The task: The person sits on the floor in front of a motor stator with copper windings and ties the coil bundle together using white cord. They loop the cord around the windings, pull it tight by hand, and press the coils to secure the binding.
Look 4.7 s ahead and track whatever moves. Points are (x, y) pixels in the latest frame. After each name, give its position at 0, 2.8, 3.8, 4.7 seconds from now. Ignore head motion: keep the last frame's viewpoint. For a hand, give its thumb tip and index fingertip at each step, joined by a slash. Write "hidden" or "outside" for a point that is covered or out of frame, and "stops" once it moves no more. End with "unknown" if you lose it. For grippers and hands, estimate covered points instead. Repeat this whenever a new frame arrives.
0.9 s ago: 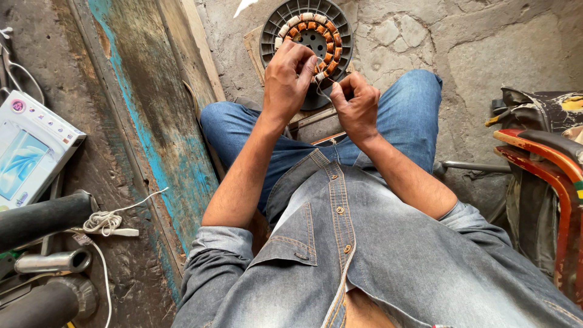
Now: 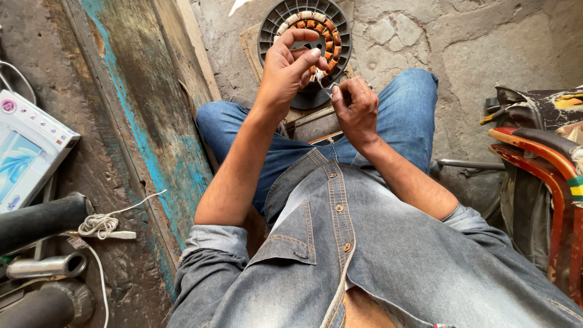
white binding cord: (322, 87) (388, 103) (343, 101) (378, 119)
right hand: (335, 88)/(342, 94) (460, 130)/(455, 137) (349, 113)/(348, 122) (385, 131)/(387, 135)

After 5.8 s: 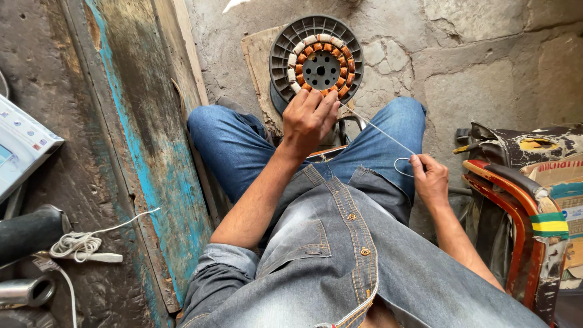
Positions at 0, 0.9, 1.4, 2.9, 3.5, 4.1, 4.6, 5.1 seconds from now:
white binding cord: (387, 137) (403, 131) (374, 153) (375, 148) (362, 148) (382, 106) (388, 134) (382, 137)
left hand: (338, 103)/(337, 88) (333, 103)/(333, 93) (334, 101)/(330, 90) (321, 135)/(327, 142) (328, 119)/(326, 107) (335, 101)/(335, 93) (330, 106)/(332, 92) (328, 107)/(332, 90)
right hand: (412, 156)/(412, 159) (500, 154)/(489, 177) (426, 161)/(428, 178) (419, 161)/(427, 155) (377, 138)/(382, 142) (415, 122)/(398, 124) (340, 111)/(346, 100) (331, 110)/(329, 111)

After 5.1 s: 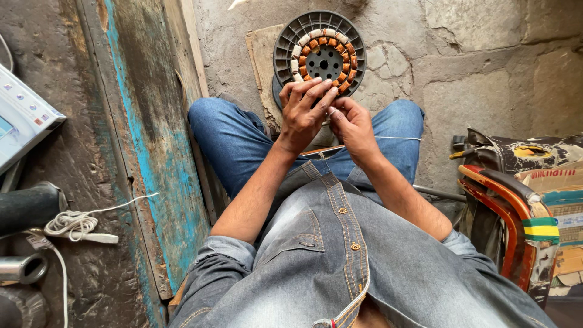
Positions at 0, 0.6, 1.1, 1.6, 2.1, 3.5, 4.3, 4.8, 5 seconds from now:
white binding cord: (381, 138) (375, 136) (367, 140) (372, 131) (378, 141) (378, 143) (366, 137) (393, 141) (357, 159)
left hand: (328, 105)/(334, 88) (318, 103)/(328, 89) (311, 104)/(322, 86) (322, 101)/(324, 86) (321, 104)/(328, 92) (321, 102)/(331, 91) (339, 156)/(334, 153) (352, 163)/(352, 131) (324, 144)/(326, 147)
right hand: (331, 109)/(329, 110) (326, 121)/(333, 110) (317, 119)/(324, 109) (334, 134)/(335, 142) (349, 116)/(352, 133) (352, 123)/(350, 140) (393, 130)/(385, 134) (345, 141)/(340, 138) (363, 137)/(360, 125)

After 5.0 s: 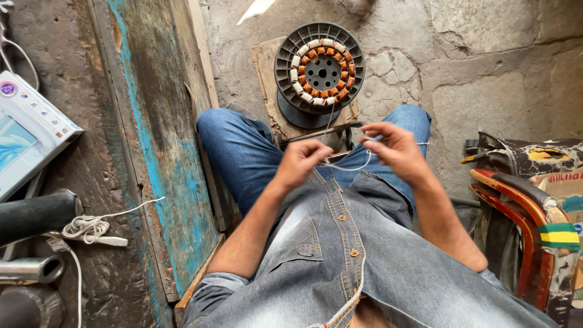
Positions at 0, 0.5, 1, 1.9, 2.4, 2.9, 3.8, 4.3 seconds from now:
white binding cord: (363, 165) (345, 144) (339, 142) (330, 158) (351, 143) (370, 147) (362, 131) (381, 102)
left hand: (329, 150)/(331, 153) (287, 129)/(279, 116) (300, 138)/(304, 143) (344, 153)/(335, 131) (331, 142)/(334, 143) (329, 132)/(337, 137) (336, 128)/(335, 130) (328, 116)/(318, 110)
right hand: (368, 143)/(365, 131) (364, 146)/(362, 146) (378, 130)/(375, 125) (335, 157)/(337, 145) (364, 122)/(362, 118) (357, 132)/(358, 126) (341, 126)/(344, 118) (358, 91)/(362, 88)

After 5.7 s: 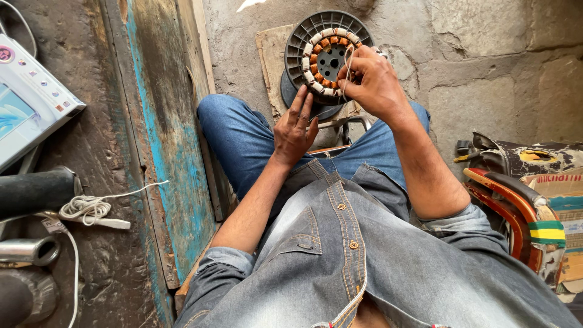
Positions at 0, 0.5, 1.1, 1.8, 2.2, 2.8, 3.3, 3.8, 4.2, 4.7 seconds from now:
white binding cord: (348, 71) (331, 79) (327, 74) (327, 95) (324, 68) (381, 135) (363, 85) (362, 116) (384, 125) (389, 141)
left hand: (316, 118)/(310, 94) (330, 114)/(325, 111) (343, 93)/(328, 73) (323, 82)/(328, 79) (323, 65)/(334, 36) (404, 72)/outside (499, 128)/(541, 70) (495, 40)/(495, 34) (404, 9)/(402, 4) (354, 51)/(350, 59)
right hand: (341, 83)/(343, 81) (355, 89)/(361, 91) (344, 98)/(343, 99) (345, 111)/(349, 115) (396, 142)/(398, 147) (421, 186)/(433, 185) (385, 113)/(391, 100) (369, 128)/(362, 134) (415, 149)/(411, 154) (427, 180)/(427, 185)

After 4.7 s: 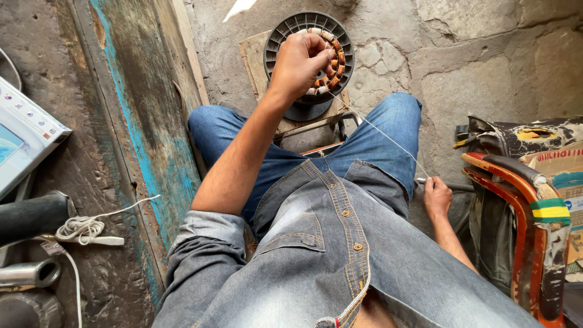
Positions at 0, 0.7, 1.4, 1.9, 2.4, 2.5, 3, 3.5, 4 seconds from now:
white binding cord: (383, 134) (379, 133) (342, 111) (354, 122) (346, 130) (346, 130) (354, 120) stops
left hand: (335, 49)/(333, 57) (329, 57)/(322, 51) (329, 91)/(318, 65) (336, 97)/(327, 71) (336, 96)/(329, 72) (337, 100)/(332, 76) (326, 95)/(326, 79) (330, 96)/(325, 80) (328, 95)/(327, 86)
right hand: (427, 169)/(428, 173) (416, 189)/(436, 181) (341, 123)/(338, 109) (352, 131)/(346, 138) (341, 137)/(339, 141) (342, 139)/(341, 143) (351, 127)/(343, 129) (361, 125)/(352, 129) (378, 131)/(368, 145)

